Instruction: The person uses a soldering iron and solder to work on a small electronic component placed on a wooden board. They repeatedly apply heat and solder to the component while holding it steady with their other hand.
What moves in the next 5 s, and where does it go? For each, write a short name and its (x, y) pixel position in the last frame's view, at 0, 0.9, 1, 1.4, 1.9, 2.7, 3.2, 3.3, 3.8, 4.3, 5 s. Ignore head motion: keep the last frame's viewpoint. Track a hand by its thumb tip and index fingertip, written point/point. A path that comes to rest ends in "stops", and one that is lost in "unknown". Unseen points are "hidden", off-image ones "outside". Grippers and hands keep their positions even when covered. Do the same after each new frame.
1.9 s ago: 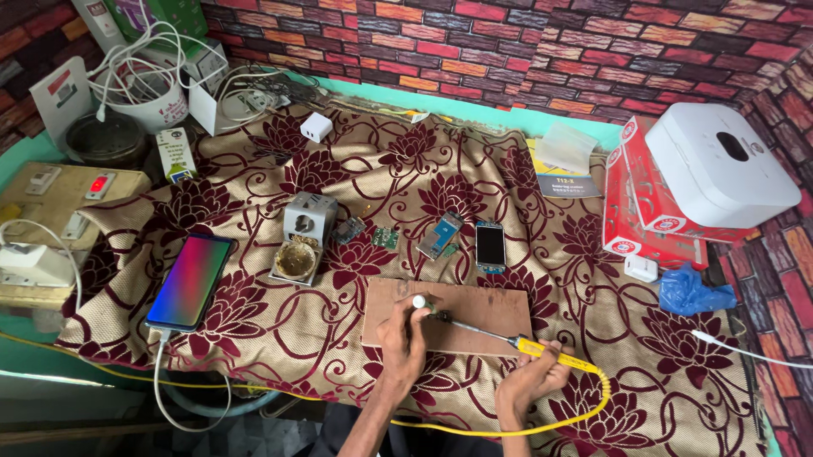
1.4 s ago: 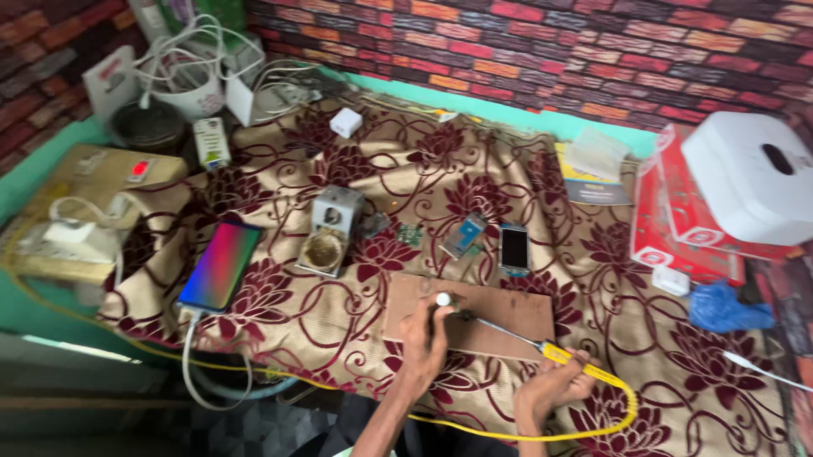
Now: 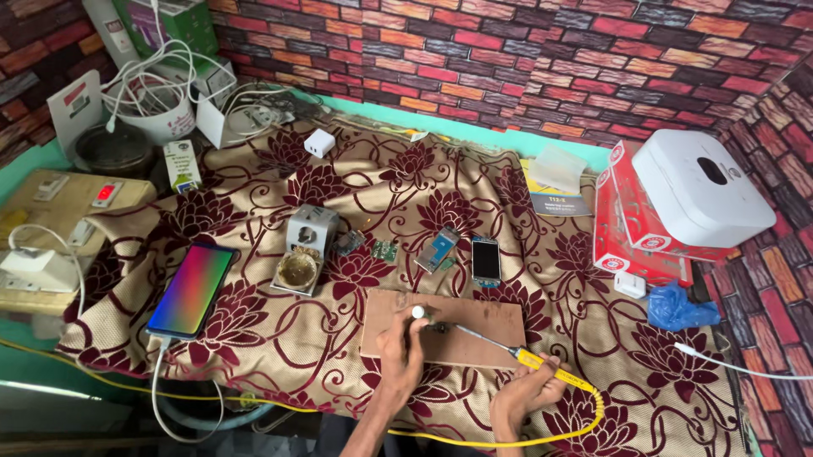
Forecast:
green and white screwdriver: (423, 316) (421, 315) (422, 316) (424, 315) (423, 315) (424, 314) (423, 314) (423, 313) (424, 314) (398, 307) (431, 324)
left hand: (419, 318)/(421, 307) (418, 317)/(421, 308) (418, 318)/(420, 309) (421, 317)/(421, 308) (422, 315)/(422, 309) (422, 314)/(421, 306) (423, 314)/(423, 307) (422, 314)/(422, 307) (422, 314)/(422, 306) (390, 307)/(401, 298) (417, 329)/(427, 326)
right hand: (557, 356)/(542, 359) (543, 358)/(537, 359) (543, 357)/(537, 357) (547, 355)/(543, 354) (550, 359)/(542, 358) (548, 358)/(540, 358) (541, 350)/(533, 353) (544, 352)/(535, 355) (544, 355)/(538, 354) (560, 364)/(545, 365) (556, 371)/(549, 367)

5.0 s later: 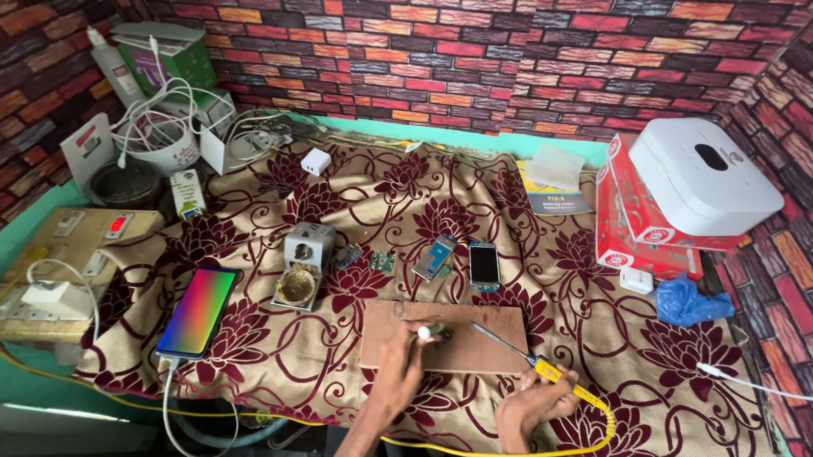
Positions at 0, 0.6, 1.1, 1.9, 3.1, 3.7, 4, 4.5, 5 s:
green and white screwdriver: (432, 331) (428, 341) (425, 333) (429, 343) (393, 331) stops
left hand: (417, 337)/(427, 333) (418, 340)/(426, 341) (413, 331)/(424, 324) (421, 343)/(430, 337) (225, 309)/(181, 313) (224, 300)/(178, 304) (232, 304)/(178, 305) (232, 302)/(179, 303) (236, 314)/(173, 289)
right hand: (563, 372)/(557, 368) (567, 372)/(554, 372) (569, 373)/(555, 376) (573, 370)/(548, 371) (568, 371)/(560, 371) (579, 376)/(569, 376) stops

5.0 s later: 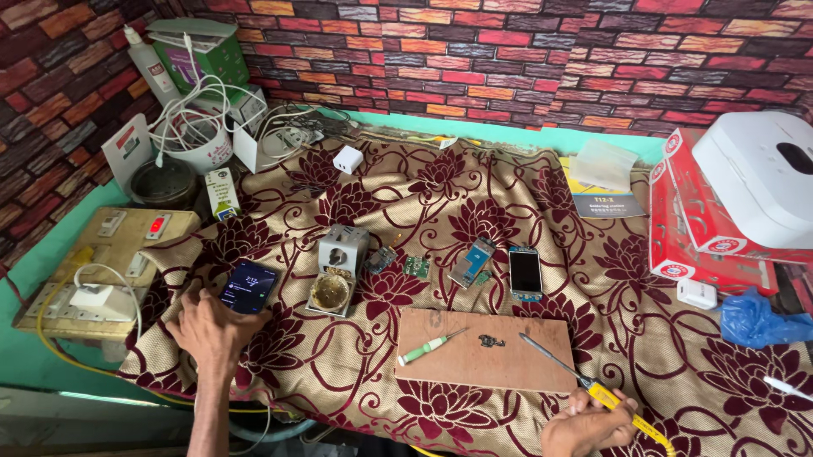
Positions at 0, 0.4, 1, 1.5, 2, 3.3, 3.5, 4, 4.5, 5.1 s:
yellow soldering iron: (601, 395) (596, 395) (601, 385) (602, 385) (572, 375) (382, 301) (491, 329) (622, 385) (604, 372) (602, 369)
green and white screwdriver: (428, 347) (428, 347) (428, 347) (441, 336) (375, 357) (300, 419) (278, 406) (429, 356) (486, 319) (470, 317)
left hand: (264, 317)/(202, 292) (259, 308)/(201, 288) (413, 367)/(401, 337) (420, 361)/(416, 339) (356, 372)/(356, 363) (284, 408)/(280, 393) (284, 410)/(279, 392) (417, 355)/(422, 347) (475, 317)/(473, 316) (456, 325)/(470, 324)
right hand: (627, 400)/(619, 394) (619, 403)/(615, 397) (624, 392)/(612, 392) (623, 390)/(619, 386) (596, 375)/(580, 361) (395, 303)/(393, 295) (521, 349)/(511, 342) (668, 392)/(631, 382) (642, 377)/(611, 373) (643, 379)/(611, 373)

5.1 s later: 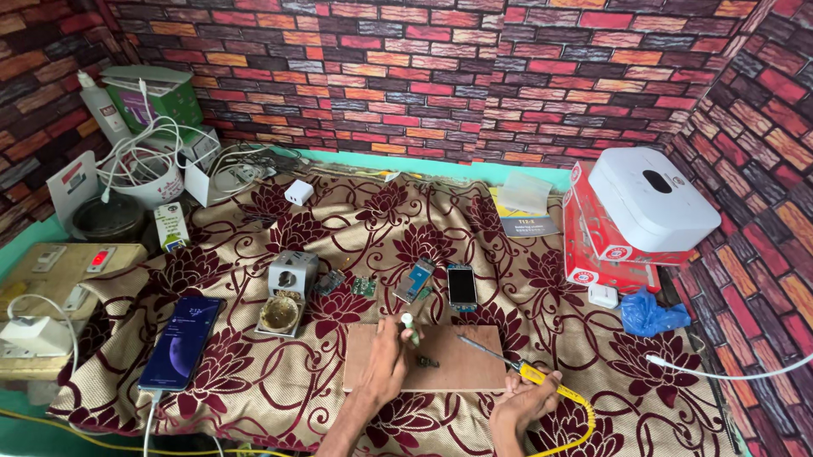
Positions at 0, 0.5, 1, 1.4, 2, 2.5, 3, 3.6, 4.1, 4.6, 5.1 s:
yellow soldering iron: (530, 372) (531, 369) (527, 376) (524, 378) (518, 378) stops
green and white screwdriver: (412, 330) (418, 340) (406, 339) (408, 341) (408, 346) (405, 345) stops
left hand: (399, 338)/(411, 337) (403, 348)/(414, 338) (396, 345)/(405, 338) (398, 346)/(406, 341) (398, 357)/(407, 345) (398, 356)/(402, 344) (396, 356)/(404, 346) (395, 359)/(406, 342) (395, 361)/(409, 346) (397, 358)/(408, 347) (396, 355)/(407, 344)
right hand: (562, 376)/(537, 375) (560, 372)/(538, 371) (551, 369)/(535, 375) (549, 372)/(534, 379) (548, 370)/(525, 376) (551, 370)/(525, 375) (543, 365)/(515, 374) stops

